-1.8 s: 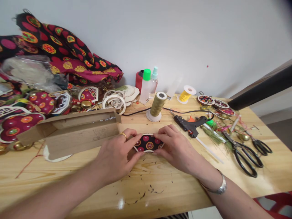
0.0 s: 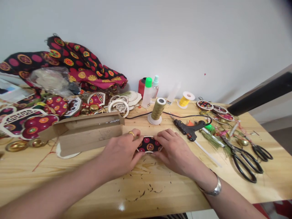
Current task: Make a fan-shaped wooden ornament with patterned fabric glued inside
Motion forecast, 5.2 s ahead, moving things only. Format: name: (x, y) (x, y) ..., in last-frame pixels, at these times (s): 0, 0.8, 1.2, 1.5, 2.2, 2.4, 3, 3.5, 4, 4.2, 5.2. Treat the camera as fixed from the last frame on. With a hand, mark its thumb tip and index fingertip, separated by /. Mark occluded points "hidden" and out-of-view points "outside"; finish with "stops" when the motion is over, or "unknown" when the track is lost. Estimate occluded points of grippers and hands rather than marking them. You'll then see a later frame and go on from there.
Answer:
fan-shaped wooden ornament with patterned fabric: (150, 145) (149, 145) (149, 145) (149, 144) (149, 145) (149, 145) (149, 145) (149, 144) (151, 138) (150, 139) (149, 150)
left hand: (143, 149)/(144, 141) (142, 151)/(144, 141) (143, 150)/(144, 139) (143, 150)/(144, 139) (143, 155)/(143, 133) (140, 154)/(143, 128) (139, 153)/(144, 125) (139, 151)/(143, 123) (144, 148)/(138, 118) (142, 137)/(140, 126) (145, 146)/(150, 143)
right hand: (152, 152)/(152, 142) (152, 152)/(152, 141) (152, 152)/(152, 141) (153, 152)/(152, 140) (153, 156)/(155, 141) (155, 154)/(157, 141) (156, 154)/(157, 144) (157, 151)/(158, 142) (158, 147)/(161, 135) (157, 149)/(159, 135) (157, 146)/(156, 143)

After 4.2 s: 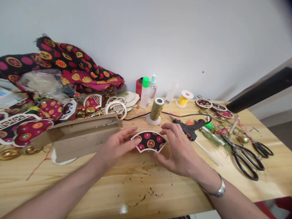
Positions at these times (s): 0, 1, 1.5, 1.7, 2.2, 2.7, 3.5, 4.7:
fan-shaped wooden ornament with patterned fabric: (149, 141) (149, 152) (149, 153) (148, 154) (148, 155) (148, 159) (146, 155) (152, 141)
left hand: (140, 139)/(138, 127) (144, 149)/(149, 146) (141, 153)/(150, 148) (142, 152)/(151, 148) (143, 156)/(149, 147) (144, 155)/(152, 153) (143, 148)/(148, 147) (135, 137)/(142, 135)
right hand: (157, 150)/(159, 136) (156, 148)/(155, 145) (157, 149)/(156, 148) (156, 149)/(156, 149) (156, 149)/(156, 149) (153, 155)/(153, 153) (155, 148)/(155, 149) (161, 134)/(163, 138)

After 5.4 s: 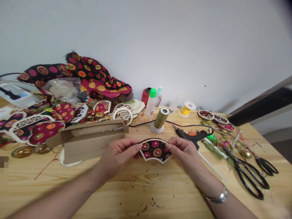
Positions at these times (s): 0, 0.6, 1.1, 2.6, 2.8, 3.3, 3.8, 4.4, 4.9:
fan-shaped wooden ornament with patterned fabric: (156, 150) (156, 152) (157, 154) (152, 139) (153, 139) (154, 141) (155, 140) (153, 142) (153, 144)
left hand: (143, 145)/(147, 146) (143, 144)/(146, 147) (143, 144)/(147, 146) (145, 145)/(145, 150) (146, 146)/(146, 151) (147, 147)/(146, 153) (146, 146)/(148, 147) (140, 137)/(140, 134) (140, 139)/(139, 136)
right hand: (165, 144)/(166, 148) (166, 142)/(164, 151) (163, 144)/(163, 151) (161, 150)/(160, 154) (160, 151)/(163, 157) (160, 152)/(162, 158) (160, 152)/(162, 154) (159, 154)/(158, 154) (158, 156)/(157, 154)

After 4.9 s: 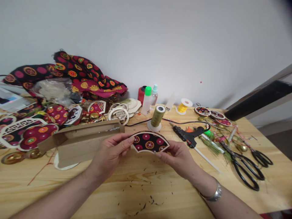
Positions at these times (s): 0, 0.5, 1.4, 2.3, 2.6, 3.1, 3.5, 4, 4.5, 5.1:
fan-shaped wooden ornament with patterned fabric: (149, 142) (149, 145) (150, 152) (149, 152) (149, 152) (150, 153) (153, 154) (156, 182) (149, 201) (151, 162)
left hand: (136, 138)/(135, 136) (136, 140)/(136, 136) (139, 150)/(142, 144) (140, 150)/(144, 145) (139, 150)/(144, 144) (139, 150)/(144, 146) (141, 147)/(144, 145) (147, 157)/(149, 159) (151, 170)/(158, 163) (144, 153)/(147, 148)
right hand: (154, 154)/(154, 153) (159, 147)/(156, 143) (160, 149)/(161, 149) (160, 149)/(162, 150) (160, 149)/(161, 151) (159, 149)/(161, 150) (162, 144)/(158, 148) (159, 161)/(149, 153) (156, 183)/(149, 180) (157, 162)/(157, 161)

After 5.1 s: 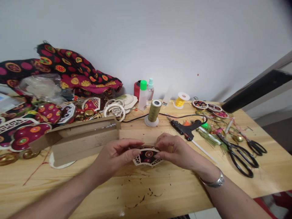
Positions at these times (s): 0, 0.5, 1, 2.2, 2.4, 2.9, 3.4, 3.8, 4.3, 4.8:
fan-shaped wooden ornament with patterned fabric: (148, 156) (146, 151) (145, 148) (149, 142) (149, 142) (147, 142) stops
left hand: (140, 148)/(144, 143) (141, 143)/(143, 141) (140, 141)/(142, 138) (137, 138)/(137, 133) (137, 138)/(137, 134) (136, 140)/(139, 137) (134, 139)/(137, 137) (138, 143)/(137, 133) (140, 147)/(140, 132) (140, 147)/(140, 132)
right hand: (154, 156)/(154, 155) (154, 148)/(154, 145) (156, 145)/(158, 148) (159, 139)/(161, 144) (159, 139)/(161, 144) (158, 139)/(159, 145) (158, 138)/(157, 143) (155, 140)/(156, 135) (152, 150)/(151, 138) (151, 150)/(151, 139)

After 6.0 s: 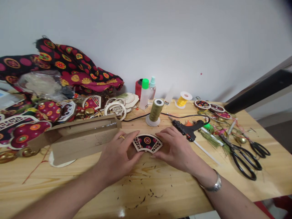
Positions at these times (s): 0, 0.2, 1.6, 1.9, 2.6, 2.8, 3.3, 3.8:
right hand: (151, 155)/(153, 137) (152, 156)/(153, 139) (154, 152)/(157, 141) (155, 152)/(159, 142) (153, 151)/(155, 136) (152, 157)/(153, 138) (155, 152)/(154, 134) (155, 150)/(151, 138)

